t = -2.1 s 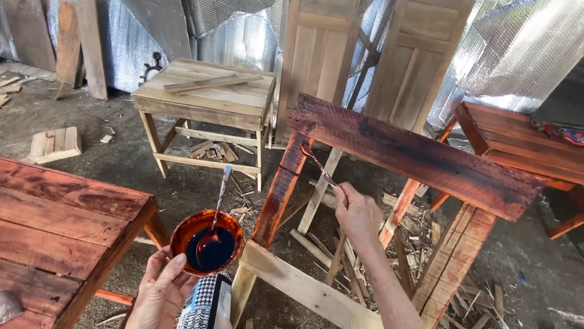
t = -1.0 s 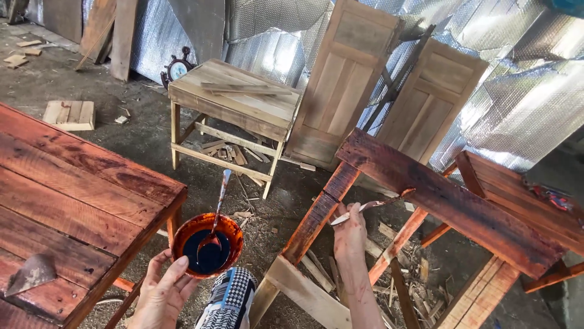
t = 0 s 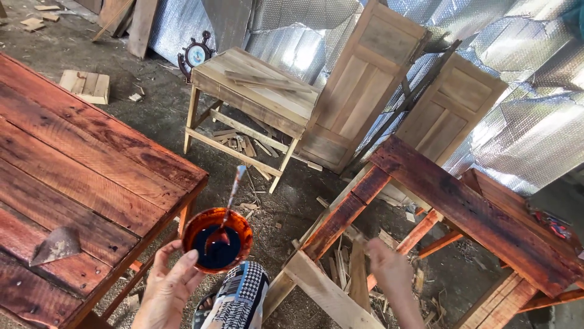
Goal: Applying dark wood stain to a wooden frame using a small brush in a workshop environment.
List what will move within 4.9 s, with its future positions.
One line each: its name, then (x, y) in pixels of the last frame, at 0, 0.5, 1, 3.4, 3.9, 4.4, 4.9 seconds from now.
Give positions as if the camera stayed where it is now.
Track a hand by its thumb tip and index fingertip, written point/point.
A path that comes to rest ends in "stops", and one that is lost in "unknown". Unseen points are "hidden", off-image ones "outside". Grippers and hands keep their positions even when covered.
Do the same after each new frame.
orange bowl of dark stain: (217, 240) (140, 210) (119, 204) stops
metal spoon: (229, 207) (140, 180) (117, 177) stops
small stain-covered toothbrush: (359, 238) (340, 256) (335, 267) hidden hidden (330, 291) (341, 271)
partly stained wooden table frame: (465, 212) (465, 212) (465, 212) (474, 215) (464, 212) (471, 239) (459, 236)
left hand: (195, 253)/(180, 244) (118, 227)/(110, 218) (106, 218)/(96, 218) (355, 217)/(368, 216) (343, 197)/(359, 197) (352, 205)/(358, 201) (291, 254)/(280, 234)
right hand: (373, 249)/(364, 251) (355, 265)/(354, 276) (349, 278)/(345, 282) unknown

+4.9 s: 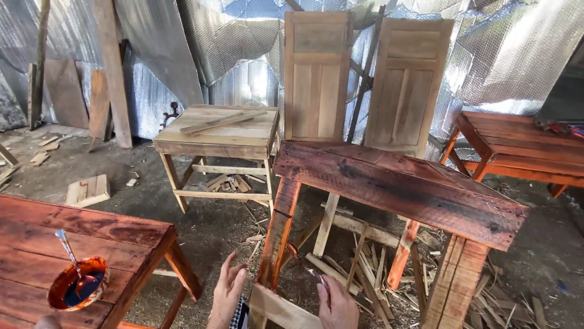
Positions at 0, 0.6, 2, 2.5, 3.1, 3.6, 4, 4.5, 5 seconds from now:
small stain-covered toothbrush: (307, 267) (301, 224) (325, 245) (316, 238) (295, 251) (295, 250) (298, 251) (284, 258) (302, 256)
left hand: (243, 268)/(236, 253) (253, 271)/(247, 252) (238, 258)/(238, 243) (241, 282)/(236, 266) (245, 285)/(250, 280) stops
right hand: (321, 286)/(322, 279) (315, 236)/(322, 236) (335, 273)/(336, 267) (321, 263)/(317, 260) (293, 271)/(280, 267) (289, 270)/(276, 268) (291, 272)/(279, 269) (285, 276)/(271, 275) (295, 282)/(281, 280)

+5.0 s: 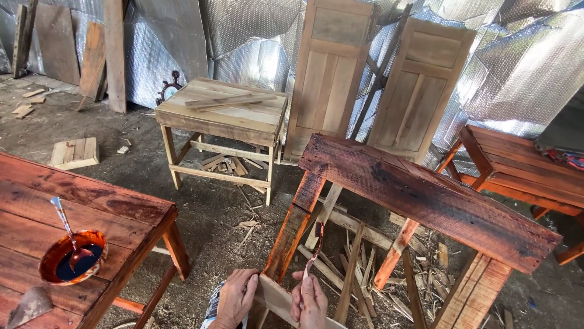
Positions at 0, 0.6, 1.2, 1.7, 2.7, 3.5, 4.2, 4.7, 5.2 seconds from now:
small stain-covered toothbrush: (316, 255) (314, 256) (317, 251) (315, 250) (298, 238) (314, 233) (320, 231) (305, 250) (300, 239)
left hand: (256, 276)/(259, 273) (256, 276)/(258, 274) (255, 277)/(259, 274) (273, 292)/(261, 260) (270, 291)/(263, 268) (274, 291)/(264, 267) (275, 288)/(265, 266) (271, 292)/(260, 269) (272, 295)/(262, 268)
right hand: (307, 280)/(293, 276) (305, 280)/(291, 277) (309, 271)/(296, 268) (308, 270)/(295, 266) (283, 252)/(272, 260) (323, 257)/(321, 255) (328, 258)/(330, 249) (299, 267)/(286, 272) (287, 250)/(276, 256)

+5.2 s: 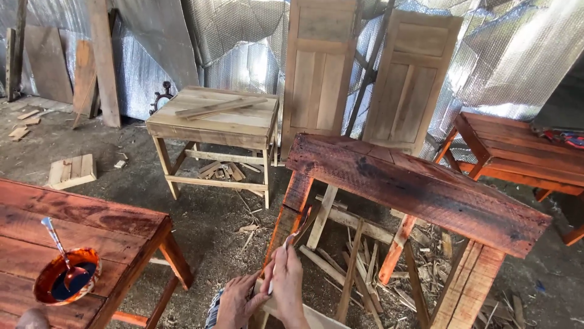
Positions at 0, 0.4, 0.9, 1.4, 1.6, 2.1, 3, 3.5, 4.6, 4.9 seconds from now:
small stain-covered toothbrush: (292, 238) (295, 232) (286, 238) (283, 261) (290, 230) (277, 229) (288, 240) (275, 271) (337, 216) (341, 211)
partly stained wooden table frame: (411, 192) (414, 191) (417, 189) (421, 185) (418, 169) (417, 156) stops
left hand: (270, 296)/(260, 270) (273, 298)/(263, 271) (273, 295)/(265, 269) (268, 287)/(265, 269) (277, 275)/(270, 255) (280, 262)/(282, 246) (286, 270)/(284, 249) (276, 262)/(281, 244) (274, 266)/(283, 248) (271, 265)/(281, 247)
right hand: (280, 249)/(269, 257) (280, 243)/(269, 255) (283, 237)/(270, 256) (269, 273)/(265, 285) (283, 234)/(273, 243) (277, 246)/(268, 256) (276, 242)/(269, 249) (266, 272)/(257, 277) (347, 214)/(348, 226) (347, 214)/(343, 225)

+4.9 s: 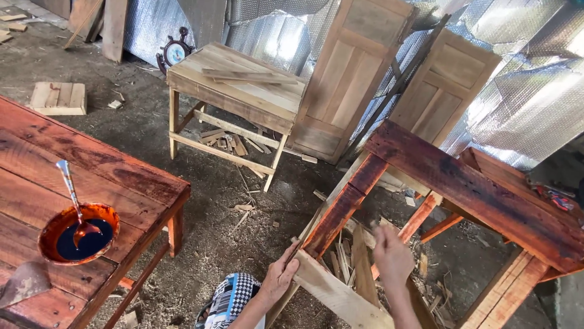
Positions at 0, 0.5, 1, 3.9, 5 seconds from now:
small stain-covered toothbrush: (372, 224) (371, 207) (372, 214) hidden hidden
partly stained wooden table frame: (473, 192) (474, 194) (471, 195) (577, 277) outside
left hand: (295, 262)/(299, 243) (295, 262)/(299, 243) (301, 271)/(301, 249) outside/(346, 274) outside/(321, 285)
right hand: (379, 229)/(371, 237) (378, 226)/(371, 235) (389, 224)/(384, 234) unknown

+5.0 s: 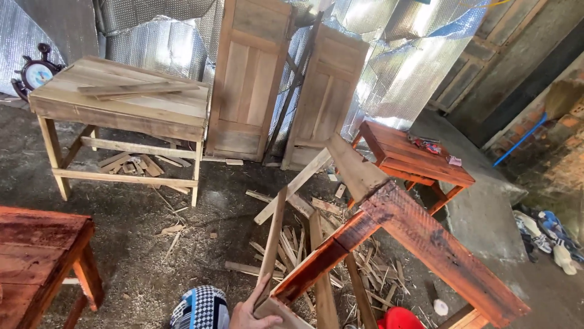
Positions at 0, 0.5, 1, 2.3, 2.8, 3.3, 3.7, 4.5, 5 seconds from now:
small stain-covered toothbrush: hidden hidden (362, 279) (354, 273) (360, 275) (366, 276) (391, 285) hidden hidden
partly stained wooden table frame: (443, 251) (450, 262) (443, 258) (436, 253) (443, 249) (453, 264) (450, 264) hidden hidden
left hand: (284, 313)/(271, 271) (283, 320)/(270, 280) (265, 299)/(271, 276) (279, 308)/(272, 275) (277, 302)/(271, 267) (280, 309)/(273, 274) (288, 314)/(276, 280) unknown

